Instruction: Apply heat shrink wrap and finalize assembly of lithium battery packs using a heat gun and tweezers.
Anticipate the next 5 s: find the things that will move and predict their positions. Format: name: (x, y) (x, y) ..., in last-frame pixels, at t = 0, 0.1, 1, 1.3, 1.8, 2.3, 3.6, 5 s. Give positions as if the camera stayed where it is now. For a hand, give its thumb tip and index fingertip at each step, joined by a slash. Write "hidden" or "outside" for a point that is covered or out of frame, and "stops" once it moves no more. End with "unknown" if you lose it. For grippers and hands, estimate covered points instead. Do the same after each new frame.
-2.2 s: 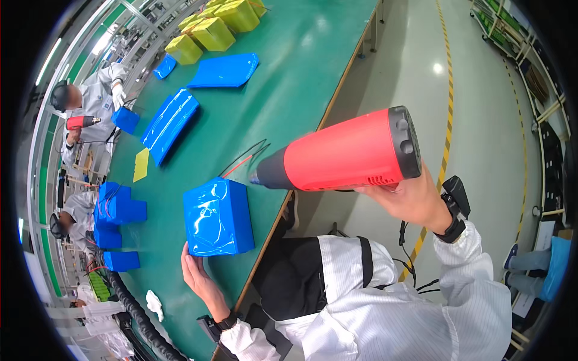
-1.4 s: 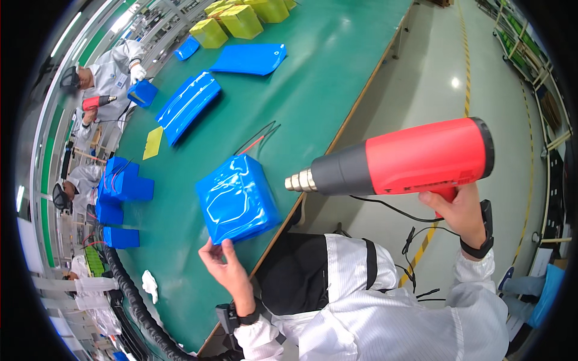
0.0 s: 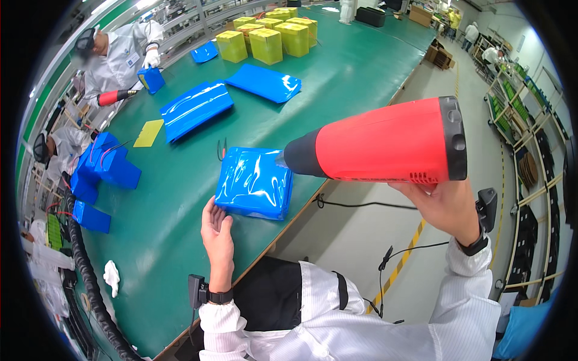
red heat gun: (375, 144) (370, 148) (396, 172) (404, 181) (391, 167) (380, 157) (375, 182) (388, 209)
left hand: (228, 216)/(215, 195) (227, 218)/(215, 198) (201, 229)/(194, 218) (201, 230)/(194, 219) (193, 231)/(189, 220) (186, 228)/(181, 218) (186, 227)/(180, 216) (261, 161)/(255, 151)
right hand: (394, 184)/(404, 153) (392, 183)/(399, 150) (417, 207)/(423, 169) (417, 215)/(423, 182) (402, 200)/(411, 172) (389, 186)/(396, 166) (381, 211)/(388, 193) (394, 237)/(401, 220)

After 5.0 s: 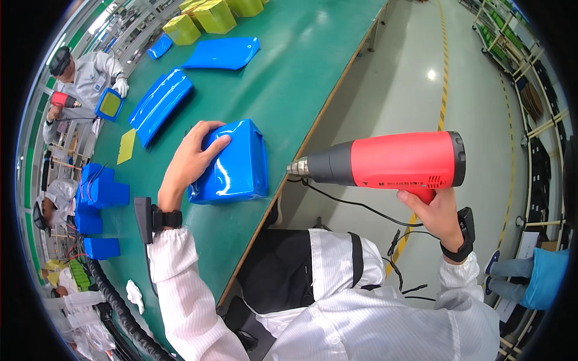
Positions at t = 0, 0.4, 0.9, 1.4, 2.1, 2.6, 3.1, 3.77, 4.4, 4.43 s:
red heat gun: (388, 162) (359, 173) (317, 150) (322, 162) (323, 218) (329, 228) (380, 183) (388, 159) (305, 105) (297, 106)
blue shrink-wrapped battery pack: (230, 163) (196, 200) (190, 209) (190, 209) (190, 209) (190, 209) (201, 205) (214, 183) stops
left hand: (229, 139)/(224, 129) (165, 182)/(165, 187) (143, 236)/(149, 226) (151, 248)/(159, 233) (157, 246)/(165, 237) (162, 251)/(171, 239) (201, 241)/(199, 243) (219, 243)/(227, 228) (211, 248)/(211, 242) (211, 248)/(212, 242)
right hand: (401, 195)/(406, 173) (372, 202)/(379, 182) (336, 183)/(340, 159) (343, 196)/(347, 171) (362, 243)/(370, 220) (370, 252)/(369, 220) (401, 208)/(402, 187) (401, 198)/(405, 169) (368, 158)/(359, 116) (364, 160)/(354, 117)

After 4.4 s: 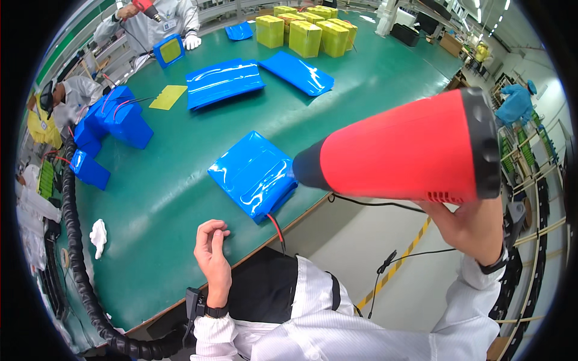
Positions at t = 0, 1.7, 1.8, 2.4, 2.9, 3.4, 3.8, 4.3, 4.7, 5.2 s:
red heat gun: (396, 152) (406, 192) (402, 192) (393, 202) (384, 216) (359, 226) (360, 238) (384, 230) (397, 206) (371, 205)
blue shrink-wrapped battery pack: (255, 175) (255, 175) (255, 175) (258, 181) (252, 187) (206, 208) (193, 216) (195, 221) (195, 221) (183, 225)
left hand: (218, 231)/(222, 226) (222, 233)/(211, 198) (223, 231)/(210, 189) (226, 223)/(286, 160) (221, 228)/(278, 169) (205, 261)/(203, 212) (200, 254)/(181, 227) (169, 254)/(155, 239) (179, 233)/(165, 206) (166, 273)/(179, 252)
right hand: (417, 197)/(425, 171) (410, 226)/(424, 203) (408, 226)/(422, 204) (393, 231)/(405, 216) (386, 245)/(398, 226) (364, 255)/(371, 234) (370, 272)/(375, 250) (405, 244)/(415, 219) (427, 239)/(439, 209) (381, 235)/(385, 211)

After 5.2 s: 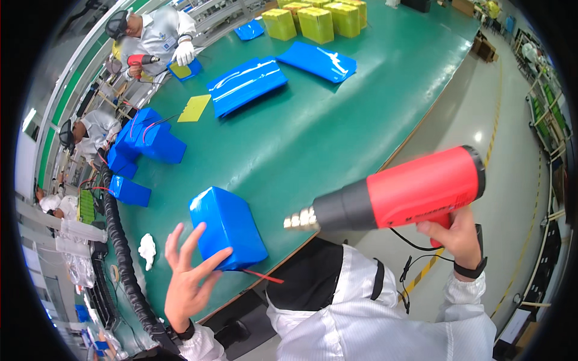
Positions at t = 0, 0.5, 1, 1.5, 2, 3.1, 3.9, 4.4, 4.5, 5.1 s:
red heat gun: (408, 191) (350, 251) (348, 264) (346, 257) (355, 235) (350, 221) (344, 225) (342, 234) (340, 245) (334, 264)
blue shrink-wrapped battery pack: (227, 229) (221, 234) stops
left hand: (213, 276)/(225, 256) (193, 268)/(191, 249) (177, 259)/(179, 247) (176, 262)/(180, 251) (178, 263)/(180, 251) (206, 262)/(194, 244) (201, 262)/(190, 242) (205, 264)/(190, 243) (205, 267)/(190, 245) (191, 272)/(184, 251)
right hand: (420, 223)/(424, 197) (371, 278)/(370, 253) (373, 288)/(369, 258) (372, 276)/(373, 246) (374, 267)/(378, 237) (365, 252)/(369, 235) (360, 253)/(366, 238) (362, 263)/(368, 246) (362, 267)/(369, 249) (360, 283)/(370, 268)

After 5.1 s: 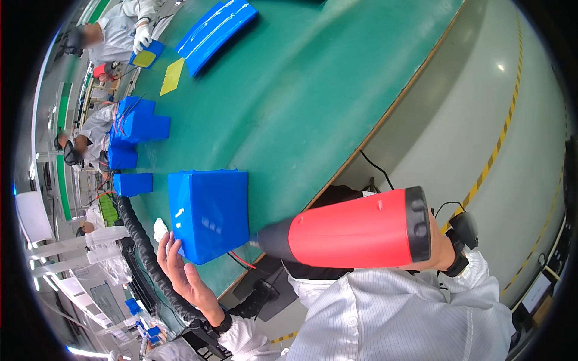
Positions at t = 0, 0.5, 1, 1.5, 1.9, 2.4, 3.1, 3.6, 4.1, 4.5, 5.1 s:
red heat gun: (345, 232) (348, 239) (376, 177) (376, 203) (359, 205) (373, 180) (363, 175) (383, 187) (374, 207) (422, 149) (414, 131)
blue shrink-wrapped battery pack: (209, 214) (210, 214) (211, 213) (211, 217) (216, 216) (216, 216) (210, 219) (208, 228) (203, 228) (210, 226) (224, 217)
left hand: (186, 263)/(178, 241) (183, 262)/(175, 241) (205, 255)/(160, 231) (203, 246)/(170, 207) (208, 244)/(178, 196) (207, 244)/(176, 195) (196, 248)/(161, 204) (187, 241)/(190, 226) (190, 237)/(156, 199) (196, 234)/(191, 215) (232, 249)/(210, 227)
right hand: (379, 255)/(389, 238) (384, 264)/(383, 227) (390, 216)/(394, 203) (401, 236)/(405, 211) (394, 240)/(403, 208) (389, 223)/(394, 202) (394, 216)/(400, 184) (399, 230)/(405, 201) (405, 243)/(405, 195) (442, 193)/(441, 169) (441, 177)/(438, 151)

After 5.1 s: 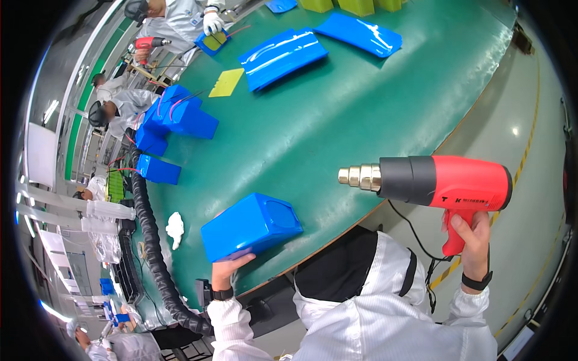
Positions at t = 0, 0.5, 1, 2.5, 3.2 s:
red heat gun: (443, 183) (455, 173) (456, 170) (387, 61) (390, 61)
blue shrink-wrapped battery pack: (250, 228) (235, 223) (246, 219) (254, 212) (231, 230)
left hand: (250, 260)/(234, 235) (234, 248)/(198, 214) (226, 249)/(205, 193) (250, 228)/(218, 208) (211, 252)/(207, 225)
right hand: (454, 219)/(453, 202) (461, 208)/(458, 195) (459, 204)/(455, 191) (390, 85)/(390, 105) (231, 222)/(228, 191)

